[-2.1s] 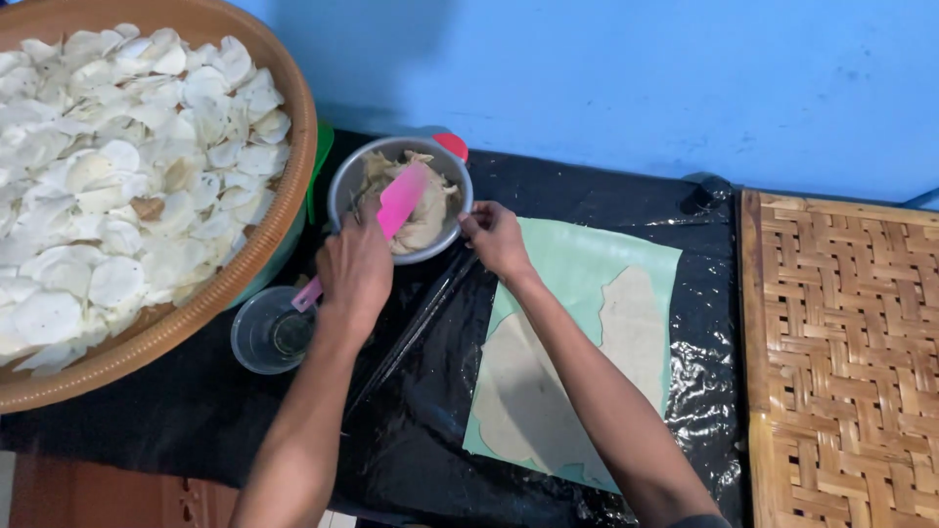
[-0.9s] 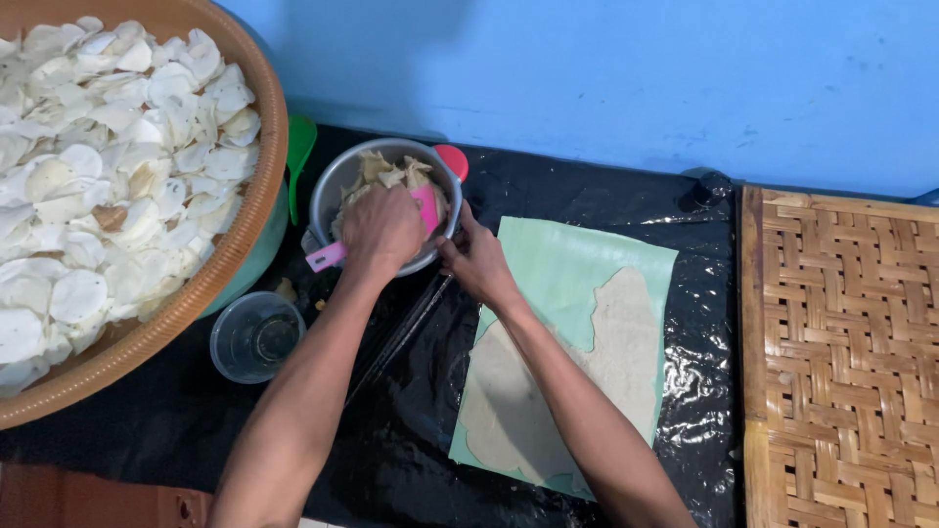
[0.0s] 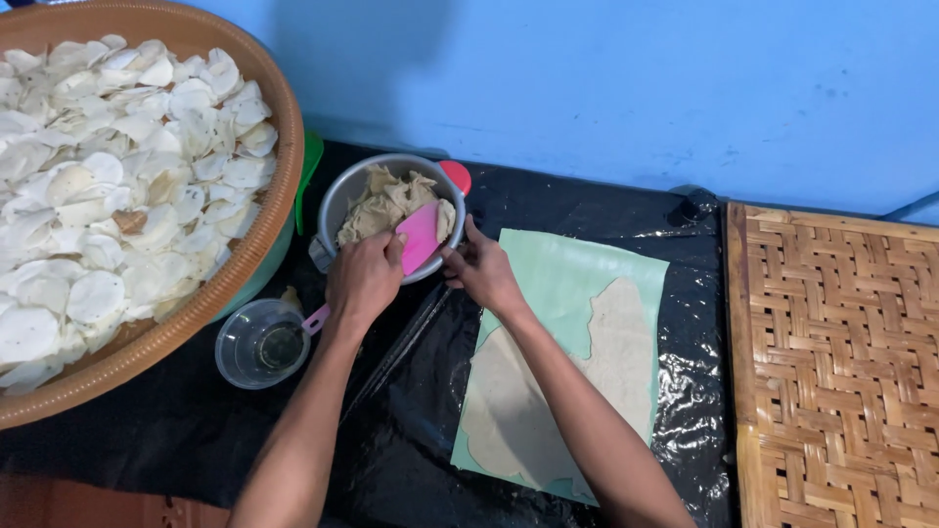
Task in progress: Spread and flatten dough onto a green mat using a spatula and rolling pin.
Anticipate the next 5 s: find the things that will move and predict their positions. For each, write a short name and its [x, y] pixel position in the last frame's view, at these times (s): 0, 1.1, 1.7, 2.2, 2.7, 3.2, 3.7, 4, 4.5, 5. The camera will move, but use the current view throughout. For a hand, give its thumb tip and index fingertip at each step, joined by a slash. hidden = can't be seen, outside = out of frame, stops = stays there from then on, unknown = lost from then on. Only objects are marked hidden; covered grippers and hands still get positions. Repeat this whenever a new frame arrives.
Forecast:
pink spatula: [390, 261] [516, 352] [540, 368] [515, 371] [522, 369] [395, 246] [404, 255] stops
black rolling pin: [393, 355] [393, 355] [393, 355] [393, 355] [393, 355] [393, 355] [393, 355] [452, 370] [534, 386] [531, 362]
left hand: [402, 235]/[395, 252] [522, 342]/[504, 354] [520, 398]/[530, 356] [491, 402]/[533, 364] [502, 398]/[542, 359] [399, 274]/[405, 230] [424, 361]/[397, 328] [460, 393]/[439, 350] [518, 403]/[544, 359] [558, 349]/[531, 300]
right hand: [444, 251]/[464, 214] [664, 262]/[669, 252] [653, 271]/[657, 264] [652, 275]/[658, 268] [653, 273]/[658, 267] [655, 267]/[655, 261] [646, 273]/[637, 263] [640, 275]/[635, 263] [607, 371]/[614, 335] [593, 314]/[608, 278]

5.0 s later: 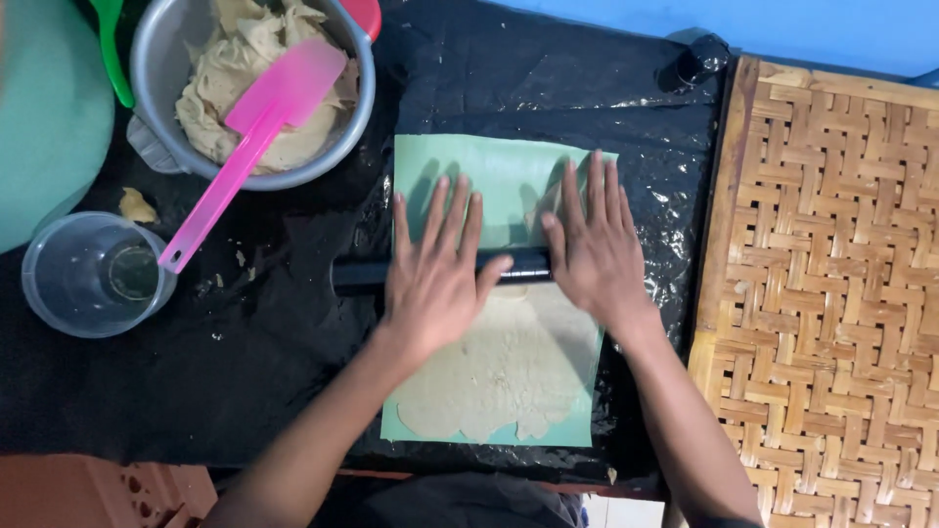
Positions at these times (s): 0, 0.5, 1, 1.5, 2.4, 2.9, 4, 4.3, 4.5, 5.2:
black rolling pin: [472, 271] [476, 263] [484, 312] [484, 314] [483, 320] [486, 282] [486, 262] [494, 218] [500, 202] [505, 210]
left hand: [506, 258]/[474, 193] [487, 288]/[476, 239] [499, 334]/[489, 275] [496, 340]/[483, 295] [479, 351]/[473, 316] [504, 265]/[477, 206] [501, 260]/[474, 199] [515, 170]/[490, 105] [519, 123]/[483, 54] [511, 227]/[494, 180]
right hand: [551, 212]/[573, 161] [574, 178]/[602, 136] [554, 279]/[574, 225] [551, 290]/[590, 236] [547, 319]/[593, 264] [547, 242]/[578, 191] [550, 241]/[580, 191] [557, 155]/[591, 105] [571, 106]/[603, 70] [621, 181]/[622, 157]

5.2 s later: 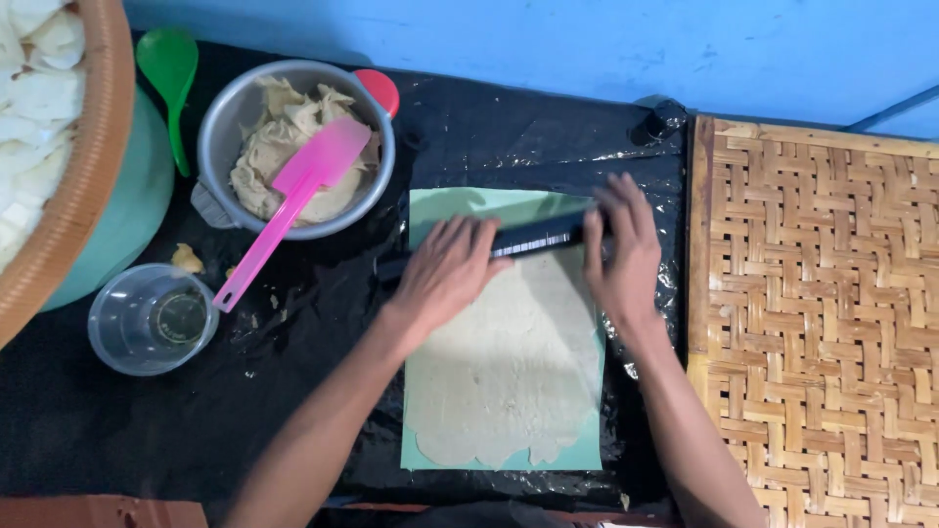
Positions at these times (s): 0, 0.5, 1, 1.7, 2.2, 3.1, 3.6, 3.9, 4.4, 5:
pink spatula: [296, 198] [296, 198] [296, 198] [296, 198] [296, 198] [296, 198] [303, 182] [282, 176] [296, 136] [294, 152]
black rolling pin: [502, 245] [501, 261] [501, 202] [488, 333] [489, 332] [487, 310] [500, 293] stops
left hand: [508, 260]/[490, 221] [509, 265]/[489, 210] [502, 223]/[481, 180] [496, 352]/[473, 293] [494, 351]/[465, 293] [482, 309]/[449, 251] [305, 207]/[286, 189] [292, 192]/[274, 180] [336, 143]/[318, 159] [323, 160]/[296, 150]
right hand: [599, 214]/[598, 195] [543, 241]/[560, 195] [560, 137]/[571, 118] [536, 328]/[557, 275] [531, 334]/[555, 281] [525, 306]/[558, 250] [449, 230]/[474, 177] [385, 154]/[416, 113] [383, 163]/[397, 119] [382, 165]/[400, 122]

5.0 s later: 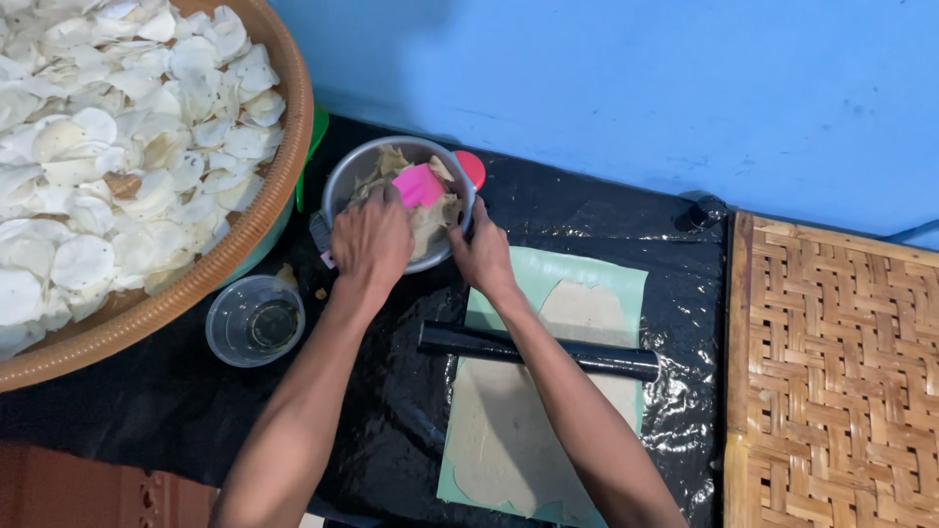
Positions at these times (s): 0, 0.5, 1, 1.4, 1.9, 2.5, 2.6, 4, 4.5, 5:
pink spatula: [390, 208] [401, 233] [455, 357] [465, 368] [435, 363] [448, 377] [445, 339] [380, 237] stops
black rolling pin: [538, 352] [538, 352] [541, 304] [544, 295] [541, 297] [545, 296] [545, 297] [542, 371] stops
left hand: [409, 217]/[389, 208] [403, 254]/[388, 250] [445, 378]/[436, 371] [447, 392]/[475, 350] [411, 385]/[457, 346] [424, 402]/[471, 359] [428, 377]/[463, 331] [499, 386]/[506, 342] [528, 371]/[518, 312] [528, 364]/[514, 302]
right hand: [453, 228]/[473, 195] [465, 264]/[489, 225] [558, 310]/[585, 250] [587, 255]/[612, 224] [584, 259]/[605, 234] [586, 262]/[591, 234] [580, 263]/[577, 238] [573, 372]/[582, 341] [583, 355]/[599, 312] [579, 349]/[613, 310]

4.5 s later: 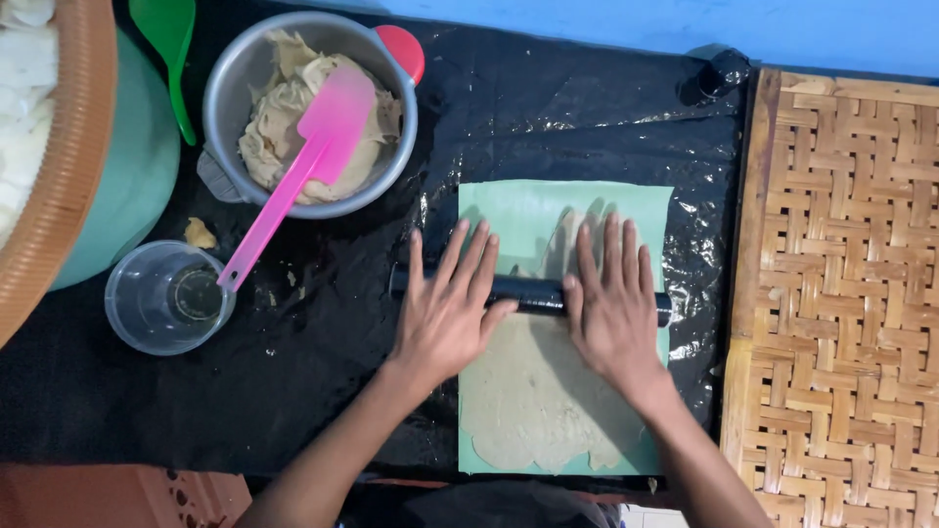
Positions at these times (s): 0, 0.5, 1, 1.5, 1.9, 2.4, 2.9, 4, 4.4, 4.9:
black rolling pin: [530, 295] [528, 295] [528, 315] [526, 310] [531, 296] [541, 240] [538, 266] [543, 273] [539, 233] [535, 303]
left hand: [511, 305]/[492, 238] [510, 298]/[486, 228] [507, 323]/[483, 264] [509, 324]/[486, 260] [513, 277]/[489, 216] [534, 179]/[507, 122] [483, 296]/[501, 259] [509, 303]/[501, 254] [520, 227]/[495, 167] [503, 346]/[492, 300]
right hand: [572, 278]/[589, 223] [567, 272]/[606, 220] [553, 318]/[587, 263] [551, 314]/[589, 258] [557, 271]/[590, 216] [604, 142]/[632, 106] [568, 294]/[580, 254] [572, 252]/[593, 213] [564, 187]/[585, 131] [557, 334]/[587, 274]

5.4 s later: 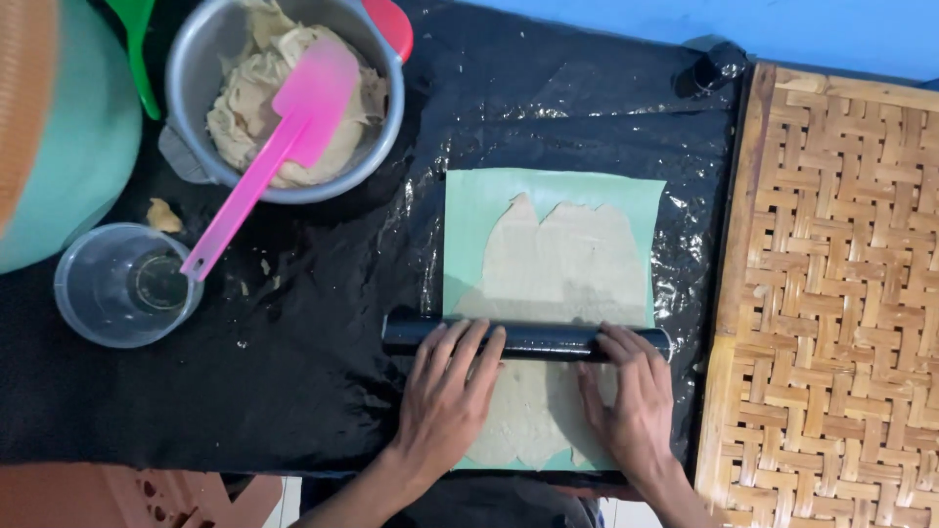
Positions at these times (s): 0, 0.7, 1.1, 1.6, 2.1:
black rolling pin: [525, 340] [526, 311] [528, 281] [527, 233] [361, 201]
left hand: [496, 370]/[497, 329] [523, 318]/[503, 250] [528, 269]/[511, 198] [503, 273]/[485, 216] [398, 229]/[372, 193]
right hand: [583, 364]/[606, 337] [565, 320]/[599, 263] [575, 257]/[611, 202] [766, 150]/[752, 114] [700, 64]/[742, 17]

